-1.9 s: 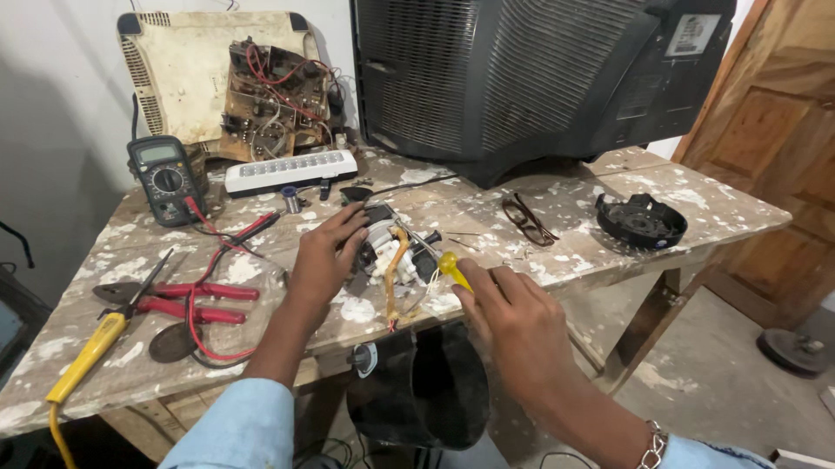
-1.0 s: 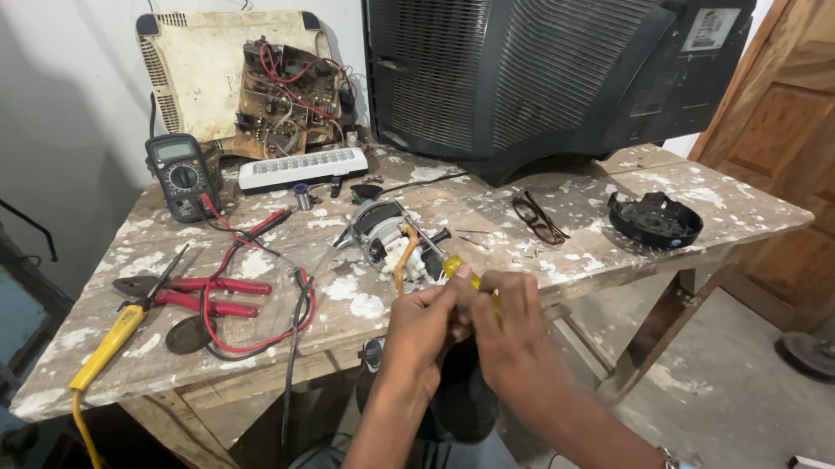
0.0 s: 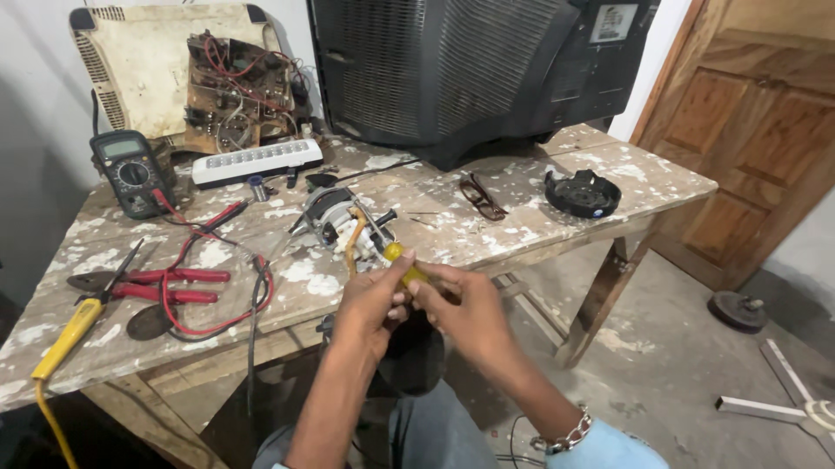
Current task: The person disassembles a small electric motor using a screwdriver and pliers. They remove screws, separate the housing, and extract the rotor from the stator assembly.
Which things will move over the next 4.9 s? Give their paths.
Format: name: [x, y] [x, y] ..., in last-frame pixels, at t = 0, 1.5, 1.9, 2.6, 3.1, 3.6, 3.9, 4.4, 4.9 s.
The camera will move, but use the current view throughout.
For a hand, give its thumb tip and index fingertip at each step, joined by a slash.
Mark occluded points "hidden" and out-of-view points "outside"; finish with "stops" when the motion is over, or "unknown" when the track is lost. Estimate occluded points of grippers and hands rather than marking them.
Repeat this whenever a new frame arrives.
yellow-handled screwdriver: [395, 254] [414, 252] [412, 254] [415, 249] [416, 251] stops
left hand: [406, 258]/[410, 281] [424, 257]/[431, 276] [418, 254]/[425, 268] [429, 245]/[431, 261] [428, 249]/[435, 259] [431, 255]/[434, 268] [429, 251]/[430, 258] [434, 253]/[439, 264] [433, 250]/[441, 258]
right hand: [412, 286]/[410, 264] [434, 288]/[437, 264] [438, 278]/[427, 274] [442, 283]/[453, 250] [448, 283]/[442, 267] [450, 290]/[452, 281] [453, 278]/[451, 272] [455, 292]/[453, 280] [456, 284]/[464, 259]

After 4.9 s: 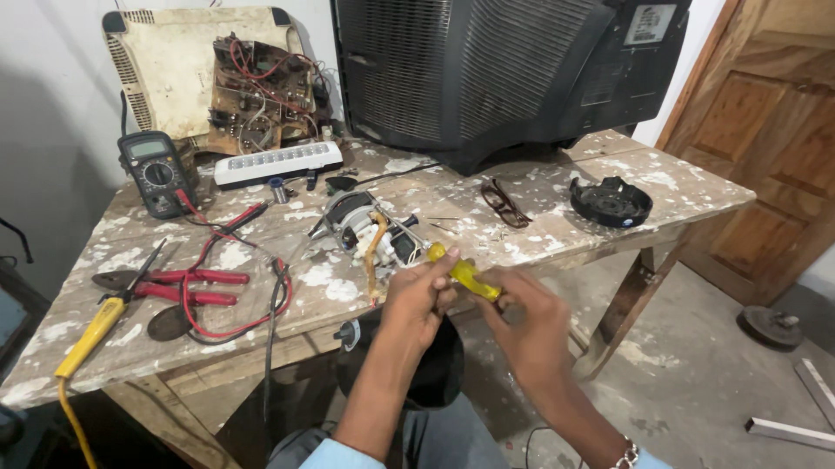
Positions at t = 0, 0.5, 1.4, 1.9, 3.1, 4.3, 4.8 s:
left hand: [452, 256]/[459, 265] [442, 254]/[447, 254] [439, 240]/[450, 247] [437, 242]/[449, 250] [443, 245]/[449, 252] [447, 246]/[439, 266] [443, 245]/[434, 267]
right hand: [476, 293]/[485, 267] [468, 291]/[469, 277] [458, 297]/[455, 297] [477, 295]/[463, 251] [461, 294]/[464, 257] [463, 289]/[458, 258] [464, 301]/[473, 268]

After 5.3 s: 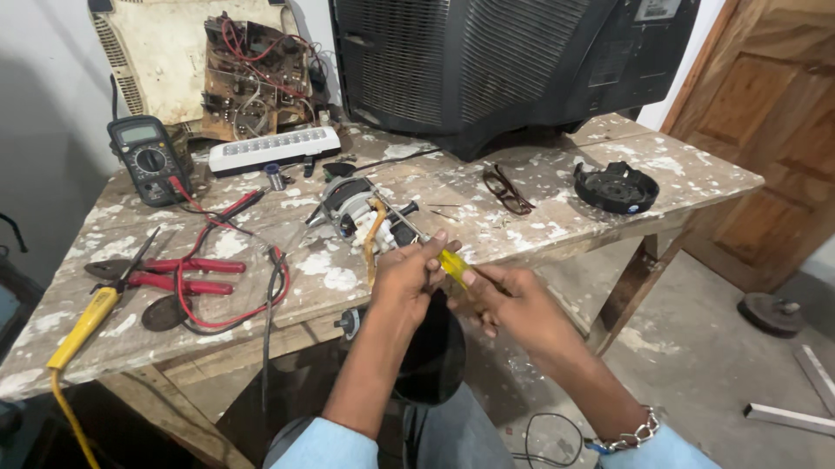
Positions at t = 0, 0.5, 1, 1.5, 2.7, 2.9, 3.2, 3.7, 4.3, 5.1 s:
left hand: [444, 235]/[440, 255] [447, 236]/[450, 252] [436, 233]/[440, 244] [437, 232]/[439, 242] [449, 237]/[448, 254] [446, 239]/[448, 254] [449, 238]/[445, 254] [442, 236]/[447, 249] [436, 233]/[425, 257] [442, 235]/[453, 243]
right hand: [464, 278]/[447, 282] [463, 276]/[466, 247] [462, 277]/[469, 249] [469, 284]/[452, 251] [460, 267]/[468, 244] [463, 274]/[448, 275] [463, 275]/[462, 246] [448, 291]/[457, 252] [452, 271]/[435, 277] [453, 273]/[436, 278]

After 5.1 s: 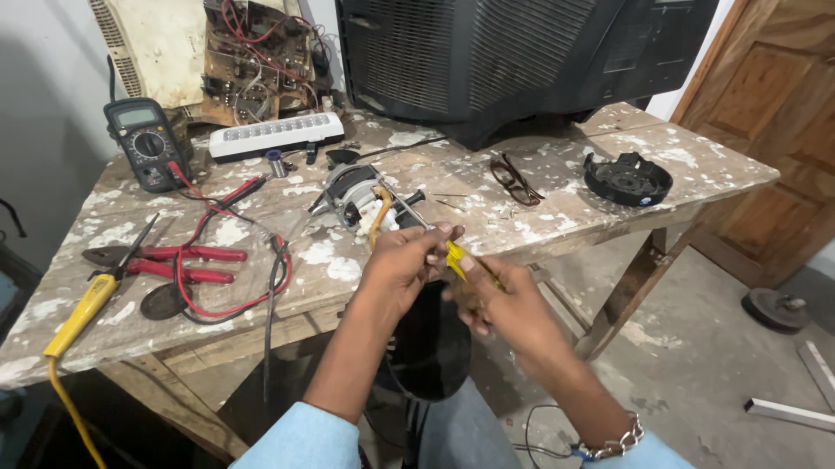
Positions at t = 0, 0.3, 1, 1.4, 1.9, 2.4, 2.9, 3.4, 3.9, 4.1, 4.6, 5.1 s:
yellow-handled screwdriver: [451, 250] [454, 244] [459, 242] [461, 241] [456, 252] [370, 215] [333, 214] [335, 216] [335, 217] [335, 217] [332, 218] [328, 223]
small electric motor: [365, 199] [365, 199] [365, 199] [365, 199] [365, 199] [382, 208] [375, 210] stops
long thin screw: hidden hidden hidden hidden hidden hidden hidden hidden hidden hidden [429, 175] [465, 153]
left hand: [447, 225]/[458, 234] [445, 223]/[452, 233] [453, 228]/[454, 241] [455, 225]/[458, 239] [448, 232]/[462, 234] [377, 183]/[382, 197] [363, 197]/[348, 189] [364, 198]/[349, 190] [365, 201]/[351, 196] [365, 200]/[349, 194] [360, 201]/[344, 196] [356, 203]/[342, 198]
right hand: [458, 264]/[441, 270] [463, 273]/[472, 246] [475, 258]/[474, 224] [476, 263]/[480, 228] [464, 269]/[461, 253] [413, 203]/[422, 200] [377, 182]/[396, 192] [378, 185]/[413, 181] [388, 189]/[412, 188] [397, 195]/[418, 202] [428, 179]/[425, 187] [456, 167]/[449, 164]

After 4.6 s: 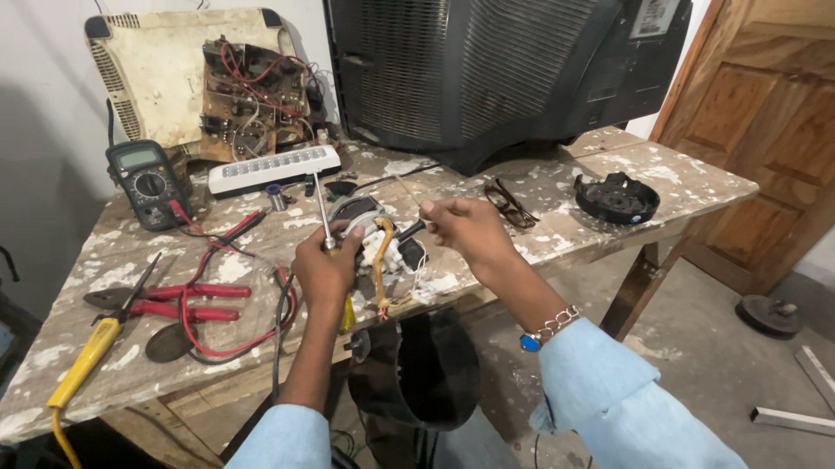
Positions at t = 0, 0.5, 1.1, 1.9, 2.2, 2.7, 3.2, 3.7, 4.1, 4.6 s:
yellow-handled screwdriver: [331, 248] [328, 253] [329, 254] [327, 260] [332, 252] [402, 270] [405, 277] stops
long thin screw: [427, 202] [460, 179] hidden hidden hidden hidden hidden hidden hidden hidden
left hand: [359, 229]/[343, 225] [355, 231]/[341, 228] [357, 231]/[341, 226] [338, 224]/[344, 230] [313, 224]/[337, 210] [361, 254]/[347, 238] [354, 248]/[344, 238] stops
right hand: [426, 206]/[423, 213] [452, 193]/[445, 190] [450, 222]/[452, 217] [390, 248]/[389, 233] [353, 285]/[348, 244] [432, 308]/[427, 265] [429, 318]/[428, 273] [426, 320]/[423, 278] stops

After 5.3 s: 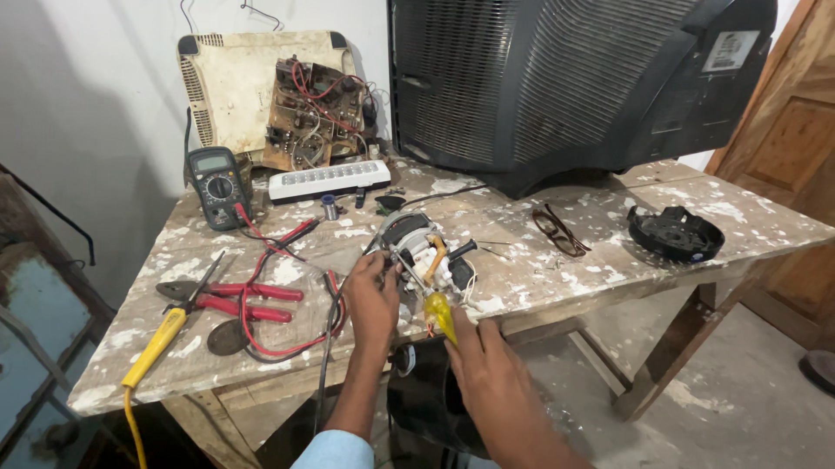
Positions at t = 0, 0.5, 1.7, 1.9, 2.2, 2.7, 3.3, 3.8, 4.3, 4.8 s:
yellow-handled screwdriver: [434, 304] [436, 304] [454, 287] [449, 292] [445, 294] [446, 291] [443, 297] [450, 292] [447, 290] [445, 286]
left hand: [394, 266]/[386, 254] [395, 267]/[391, 255] [400, 263]/[390, 250] [404, 266]/[390, 250] [407, 262]/[358, 218] [413, 264]/[396, 219] [414, 260]/[392, 220] [415, 263]/[384, 210] stops
right hand: [448, 350]/[457, 311] [477, 367]/[453, 311] [473, 319]/[477, 275] [461, 298]/[465, 319] [457, 299]/[454, 315] [452, 297]/[452, 319] [450, 315]/[464, 305] [463, 295]/[454, 295] [452, 289]/[450, 312] [449, 290]/[447, 294]

